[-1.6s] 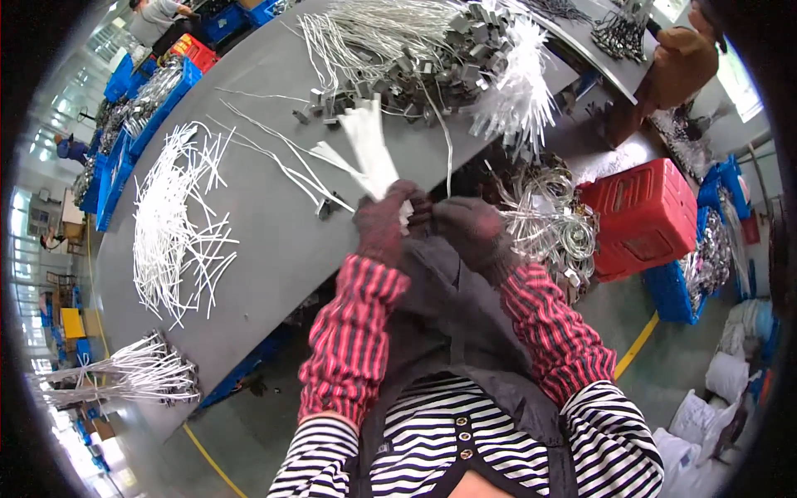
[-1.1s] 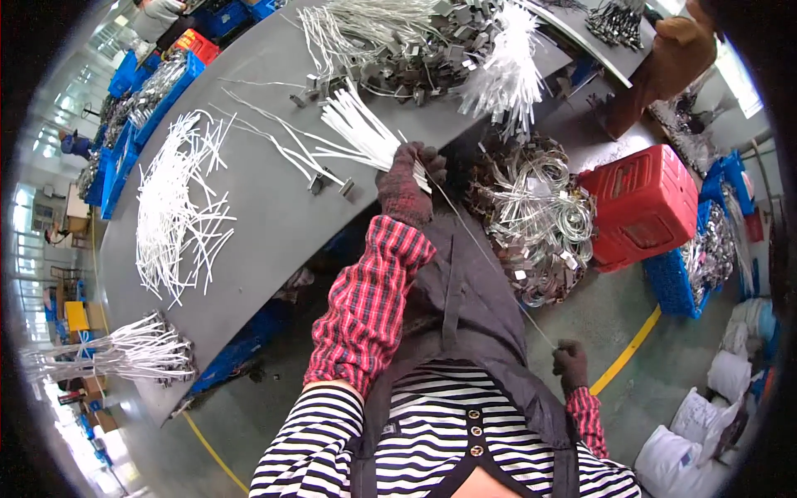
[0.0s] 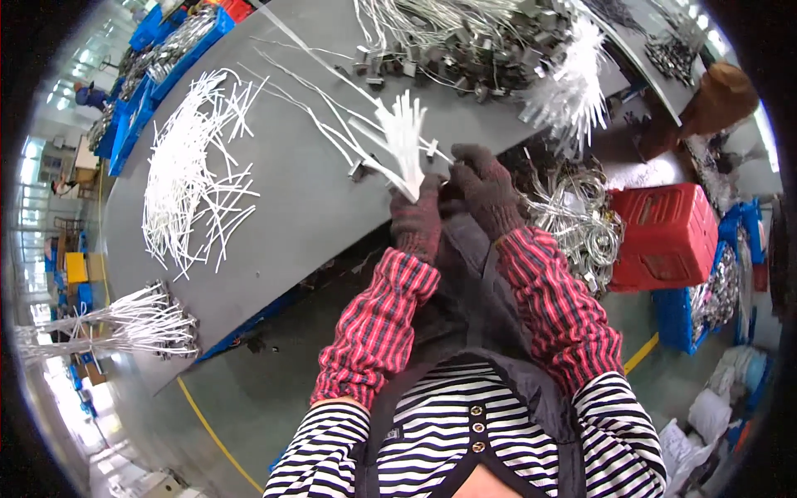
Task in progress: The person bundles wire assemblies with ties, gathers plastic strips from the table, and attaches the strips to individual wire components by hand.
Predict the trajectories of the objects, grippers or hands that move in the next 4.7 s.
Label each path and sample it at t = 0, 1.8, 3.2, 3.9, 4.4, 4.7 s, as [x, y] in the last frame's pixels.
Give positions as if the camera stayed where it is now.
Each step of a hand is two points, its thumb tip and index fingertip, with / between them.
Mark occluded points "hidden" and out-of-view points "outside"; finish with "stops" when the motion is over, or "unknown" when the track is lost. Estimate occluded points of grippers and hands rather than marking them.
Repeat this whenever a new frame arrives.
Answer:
bundle of white plastic strips: [405, 147] [382, 133] [302, 137] [396, 133] [362, 131] [406, 144]
wire with metal end piece: hidden [500, 241] [339, 106] hidden hidden hidden
wire with metal end piece: hidden hidden [432, 79] [465, 209] [481, 226] [393, 119]
left hand: [429, 188]/[425, 185] [423, 142]/[437, 148] [342, 154]/[350, 160] [435, 148]/[446, 154] [401, 134]/[413, 137] [440, 166]/[450, 171]
right hand: [456, 165]/[458, 148] [574, 355]/[576, 351] [455, 110]/[457, 103] [552, 325]/[552, 320] [577, 350]/[577, 346] [527, 264]/[534, 239]

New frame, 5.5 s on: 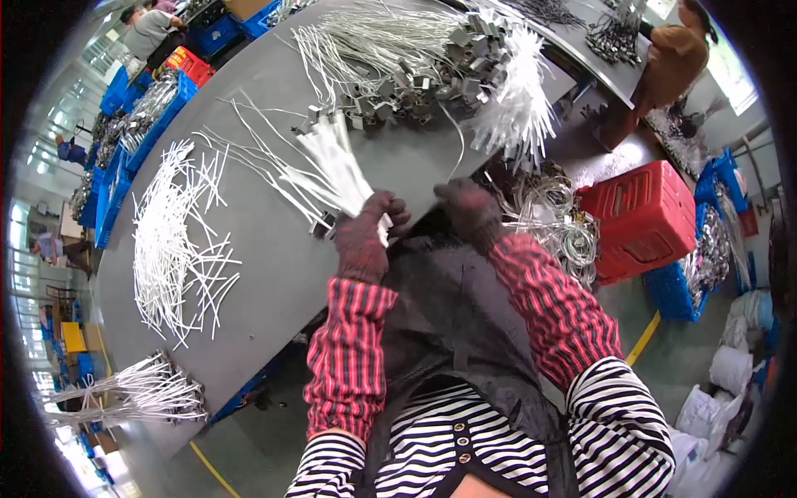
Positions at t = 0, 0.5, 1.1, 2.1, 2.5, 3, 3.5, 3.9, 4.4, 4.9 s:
bundle of white plastic strips: [344, 174] [409, 161] [342, 164] [289, 188] [356, 201] [304, 180] [347, 176] [388, 166] [325, 171] [292, 179]
wire with metal end piece: [458, 134] [468, 231] [474, 252] [441, 256] [319, 170] hidden hidden hidden hidden hidden
wire with metal end piece: hidden hidden hidden hidden hidden hidden [440, 123] [429, 181] [468, 250] [438, 229]
left hand: [383, 196]/[390, 199] [449, 176]/[457, 183] [380, 168]/[392, 169] [328, 189]/[343, 185] [394, 216]/[405, 223] [329, 209]/[330, 217] [383, 192]/[395, 197] [427, 175]/[438, 178] [364, 169]/[379, 168] [338, 184]/[352, 181]
right hand: [448, 204]/[440, 190] [558, 360]/[562, 359] [584, 368]/[586, 369] [579, 356]/[583, 354] [478, 279]/[478, 248] [383, 184]/[376, 148] [438, 190]/[440, 190] [509, 335]/[509, 323] [587, 360]/[585, 355] [547, 300]/[547, 294]

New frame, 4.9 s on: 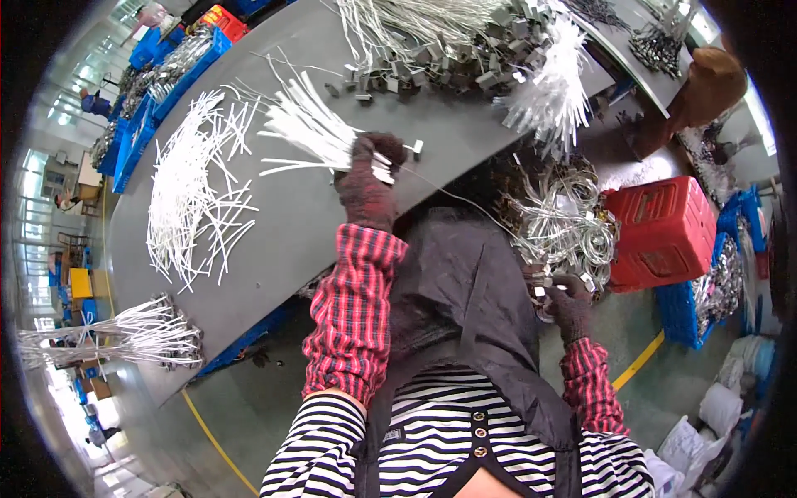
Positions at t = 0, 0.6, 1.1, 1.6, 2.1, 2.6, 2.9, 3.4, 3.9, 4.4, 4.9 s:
bundle of white plastic strips: [320, 129] [297, 131] [304, 134] [294, 126] [327, 126] [266, 140] [355, 152] [332, 151] [250, 198] [383, 125] [399, 135]
wire with metal end piece: [461, 199] [456, 210] [451, 220] [451, 215] [420, 216] [410, 217] [399, 173] [371, 135] hidden hidden hidden
wire with metal end piece: hidden hidden hidden hidden hidden hidden hidden hidden hidden [455, 98] [463, 201]
left hand: [366, 139]/[380, 139] [338, 132]/[349, 130] [344, 136]/[359, 133] [340, 132]/[352, 130] [372, 140]/[384, 140] [309, 132]/[322, 129] [393, 165]/[410, 170] [362, 171]/[372, 174] [275, 190]/[290, 189] [417, 140]/[429, 145] [439, 144]/[450, 148]
right hand: [558, 292]/[560, 285] [587, 305]/[585, 301] [583, 306]/[582, 302] [591, 312]/[589, 309] [546, 274]/[542, 265] [514, 324]/[509, 317] [462, 226]/[465, 187] [428, 185]/[427, 154] [457, 120]/[467, 94] [459, 167]/[467, 163] [537, 325]/[539, 314]

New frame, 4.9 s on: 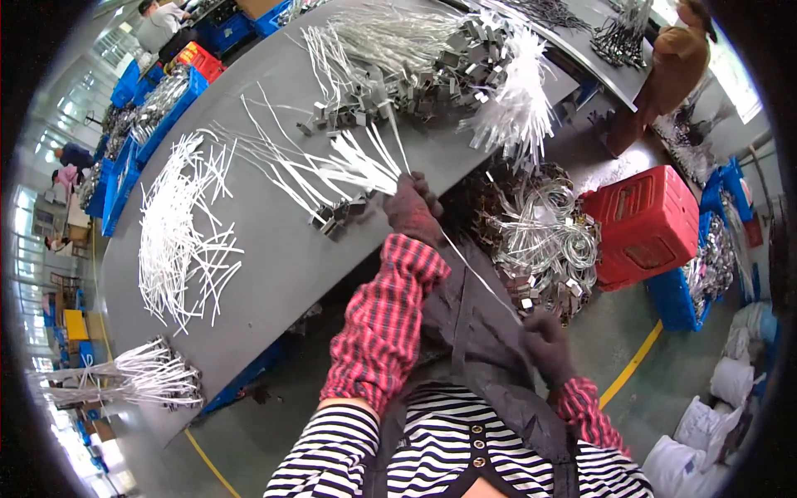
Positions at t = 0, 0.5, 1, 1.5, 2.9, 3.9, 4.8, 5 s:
bundle of white plastic strips: [371, 168] [309, 172] [356, 187] [261, 199] [280, 177] [268, 183] [248, 218] [260, 220]
wire with metal end piece: [438, 227] [452, 240] [331, 158] hidden hidden hidden hidden hidden
wire with metal end piece: hidden hidden hidden hidden [434, 235] [408, 233] hidden hidden
left hand: [410, 173]/[421, 176] [344, 165]/[359, 162] [395, 197]/[411, 202] [306, 200]/[313, 203] [319, 168]/[334, 166] [308, 181]/[325, 177] [288, 216]/[302, 219] [297, 218]/[316, 209]
right hand: [525, 337]/[526, 325] [583, 358]/[584, 353] [453, 238]/[457, 211] [419, 102]/[429, 84] [581, 351]/[583, 348] [555, 322]/[557, 318] [361, 116]/[379, 94] [369, 116]/[377, 110]

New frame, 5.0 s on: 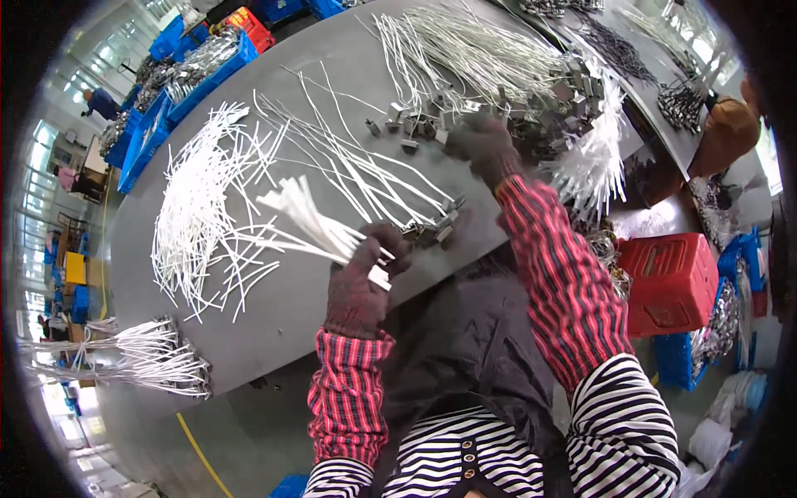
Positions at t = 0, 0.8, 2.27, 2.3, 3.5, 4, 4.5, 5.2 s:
bundle of white plastic strips: [321, 230] [434, 202] [367, 199] [352, 195] [446, 194] [387, 190] [462, 221] [346, 196]
wire with metal end piece: hidden [489, 255] [386, 160] [391, 161] hidden hidden hidden hidden
wire with metal end piece: hidden hidden hidden hidden [517, 278] [512, 283] [454, 182] hidden
left hand: [368, 237]/[388, 230] [476, 219]/[483, 222] [414, 227]/[411, 232] [398, 226]/[398, 232] [487, 218]/[494, 222] [434, 193]/[445, 192] [493, 241]/[503, 244] [374, 201]/[393, 199]
right hand: [454, 134]/[459, 128] [554, 392]/[556, 385] [443, 238]/[442, 203] [452, 213]/[454, 179] [574, 390]/[577, 391] [591, 412]/[590, 414] [547, 332]/[553, 307] [500, 191]/[503, 164]

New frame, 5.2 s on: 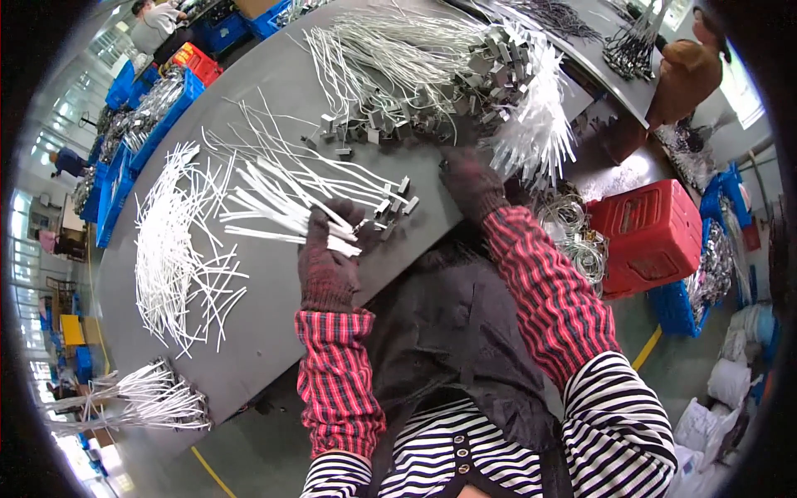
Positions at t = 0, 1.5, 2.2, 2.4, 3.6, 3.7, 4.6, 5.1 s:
bundle of white plastic strips: [286, 214] [374, 195] [341, 190] [329, 192] [310, 199] [359, 186] [322, 199] [397, 214]
wire with metal end piece: [453, 131] [460, 172] [478, 273] [471, 276] hidden hidden hidden hidden
wire with metal end piece: hidden hidden hidden hidden [446, 121] [442, 152] [468, 261] [378, 185]
left hand: [312, 213]/[332, 208] [408, 217]/[413, 212] [380, 189]/[398, 186] [366, 195]/[383, 190] [355, 208]/[370, 208] [402, 203]/[415, 206] [361, 193]/[379, 188] [429, 226]/[441, 229]
right hand: [445, 177]/[443, 150] [466, 265]/[460, 249] [589, 381]/[589, 375] [590, 377]/[590, 371] [454, 166]/[462, 146] [455, 218]/[458, 204] [580, 372]/[583, 369] [528, 330]/[531, 312]

